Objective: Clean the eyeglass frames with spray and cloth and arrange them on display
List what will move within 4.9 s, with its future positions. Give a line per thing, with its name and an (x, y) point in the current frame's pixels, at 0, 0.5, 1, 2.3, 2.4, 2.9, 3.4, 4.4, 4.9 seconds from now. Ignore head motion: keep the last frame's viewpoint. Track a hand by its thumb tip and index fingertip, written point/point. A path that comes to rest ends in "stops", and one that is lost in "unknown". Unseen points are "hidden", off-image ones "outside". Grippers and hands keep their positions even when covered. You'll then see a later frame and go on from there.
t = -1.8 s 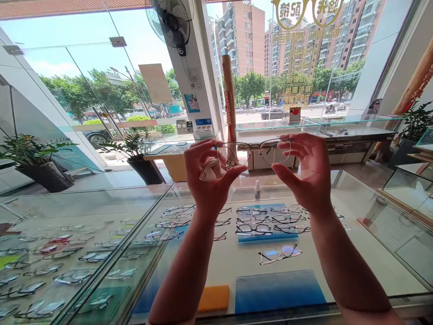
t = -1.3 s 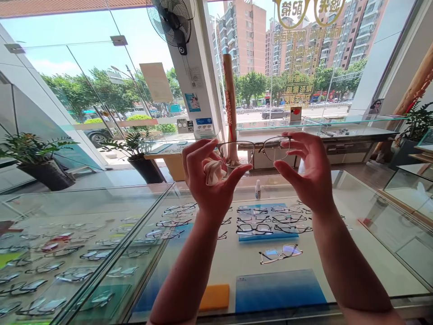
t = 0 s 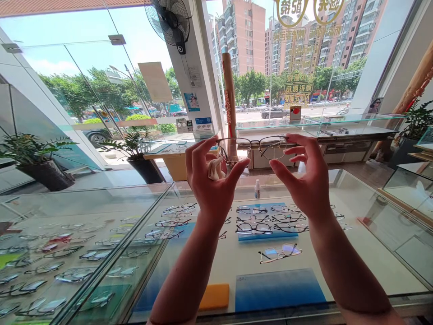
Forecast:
left hand: (247, 161)/(219, 140) (250, 162)/(221, 139) (247, 159)/(223, 137) (248, 160)/(225, 138) (248, 160)/(226, 137) (250, 160)/(231, 139) (250, 160)/(221, 139) (250, 162)/(220, 140) (250, 164)/(220, 143)
right hand: (272, 163)/(285, 138) (274, 163)/(287, 137) (274, 165)/(294, 137) (273, 166)/(296, 136) (272, 166)/(296, 136) (272, 168)/(295, 137) (272, 164)/(289, 137) (282, 160)/(292, 138) (289, 159)/(294, 138)

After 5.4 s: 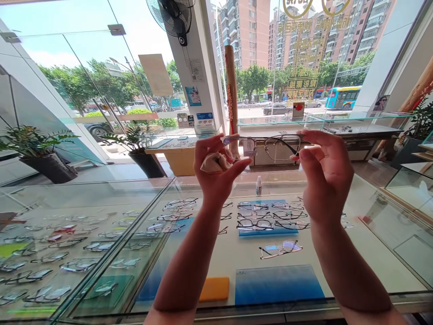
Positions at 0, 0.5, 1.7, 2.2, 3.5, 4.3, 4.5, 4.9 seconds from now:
thin metal eyeglasses with dark brow line: (264, 147) (266, 148) (281, 147) (265, 159) (219, 197) (219, 199) stops
beige cleaning cloth: (214, 162) (220, 164) (247, 189) (210, 169) (162, 240) (162, 239) (162, 237) (179, 228)
left hand: (251, 158)/(224, 140) (257, 160)/(230, 138) (256, 160)/(265, 167) (228, 162)/(225, 171) (165, 238)/(164, 245) (166, 237)/(164, 243) (166, 236)/(163, 234) (167, 229)/(174, 220)
right hand: (301, 153)/(303, 135) (304, 144)/(299, 140) (279, 162)/(278, 159) (268, 170)/(270, 167) (224, 194)/(226, 196) (221, 197)/(222, 190) (221, 194)/(223, 192) (244, 206)/(251, 210)

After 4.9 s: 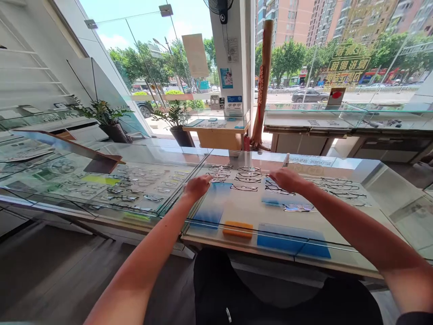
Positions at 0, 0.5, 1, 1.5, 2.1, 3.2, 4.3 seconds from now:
thin round-rimmed eyeglasses: (218, 180) (217, 170) (287, 163) (284, 167) (289, 166) (287, 164) (282, 161)
beige cleaning cloth: (218, 184) (241, 175) (270, 165) (271, 175) (272, 175) (268, 172) (267, 171)
left hand: (208, 183)/(212, 179) (205, 171)/(204, 173) (280, 168)/(274, 170) (280, 177)/(275, 179) (289, 179)/(283, 177) (284, 174)/(279, 173) (282, 172)/(277, 171)
right hand: (270, 175)/(274, 180) (287, 173)/(306, 183) (295, 165)/(303, 178) (280, 180)/(283, 184) (287, 176)/(290, 180) (293, 170)/(298, 179) (291, 176)/(290, 171)

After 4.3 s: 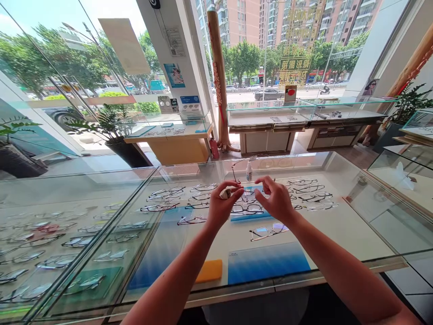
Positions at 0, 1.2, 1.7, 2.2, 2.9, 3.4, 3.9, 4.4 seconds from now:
thin round-rimmed eyeglasses: (238, 182) (274, 166) (281, 161) (283, 161) (257, 182) (242, 194) (254, 186) (265, 173)
beige cleaning cloth: (226, 193) (239, 202) stops
small white spray bottle: (249, 171) (249, 171) (249, 171) (249, 169) (221, 189) (224, 194) (240, 203) (146, 181)
left hand: (245, 190)/(239, 188) (238, 190)/(240, 184) (239, 178)/(242, 182) (258, 171)/(251, 167) (216, 174)/(226, 195) (233, 185)/(225, 203) (251, 197)/(235, 210) (173, 178)/(166, 178)
right hand: (257, 191)/(256, 185) (275, 169)/(267, 174) (282, 163)/(273, 166) (282, 161)/(274, 164) (256, 185)/(248, 190) (244, 205)/(235, 212) (255, 187)/(246, 191) (269, 172)/(259, 175)

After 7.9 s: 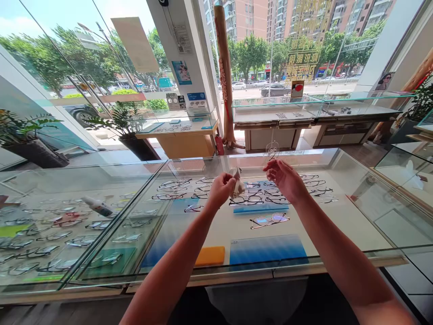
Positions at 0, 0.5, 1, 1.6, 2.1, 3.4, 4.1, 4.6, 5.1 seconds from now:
thin round-rimmed eyeglasses: (273, 159) (267, 163) (257, 173) (252, 163) (254, 124) (251, 147) (244, 154) (247, 150) (242, 154)
beige cleaning cloth: (237, 184) (247, 184) (250, 186) (253, 184) (255, 150) (237, 139) (233, 141) (235, 139) (230, 139)
left hand: (236, 180)/(234, 182) (238, 173)/(242, 172) (253, 185)/(258, 181) (260, 173)/(257, 179) (262, 151)/(257, 152) (238, 136)/(240, 139) (239, 134)/(240, 142) (242, 146)/(241, 140) (240, 137)/(238, 140)
right hand: (278, 160)/(269, 165) (267, 168)/(260, 171) (259, 175)/(250, 177) (256, 165)/(244, 166) (257, 125)/(247, 128) (247, 143)/(248, 155) (240, 149)/(238, 161) (247, 144)/(245, 155) (241, 148)/(237, 156)

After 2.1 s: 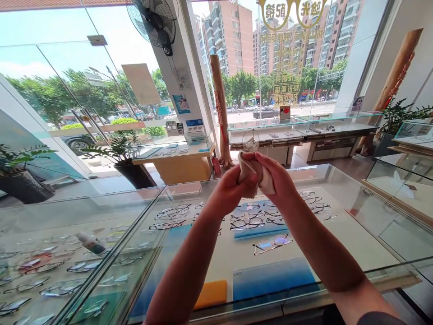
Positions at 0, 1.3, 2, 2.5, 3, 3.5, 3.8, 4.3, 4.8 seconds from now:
thin round-rimmed eyeglasses: (251, 153) (250, 173) (244, 180) (247, 175) (243, 180) (246, 177) (245, 178) (242, 179) (248, 168)
beige cleaning cloth: (254, 175) (238, 166) (234, 168) (236, 167) (231, 166) (234, 169) (233, 168) (234, 170) (236, 161)
left hand: (260, 176)/(256, 176) (238, 164)/(240, 165) (239, 162)/(239, 168) (242, 173)/(241, 167) (240, 165)/(238, 167) (236, 172)/(237, 170) (243, 173)/(239, 170) (225, 154)/(227, 166) (211, 146)/(223, 149)
right hand: (254, 154)/(245, 157) (247, 170)/(248, 180) (241, 176)/(240, 186) (247, 171)/(245, 180) (241, 175)/(238, 182) (245, 173)/(244, 180) (243, 175)/(240, 180) (240, 175)/(237, 183) (256, 162)/(257, 170)

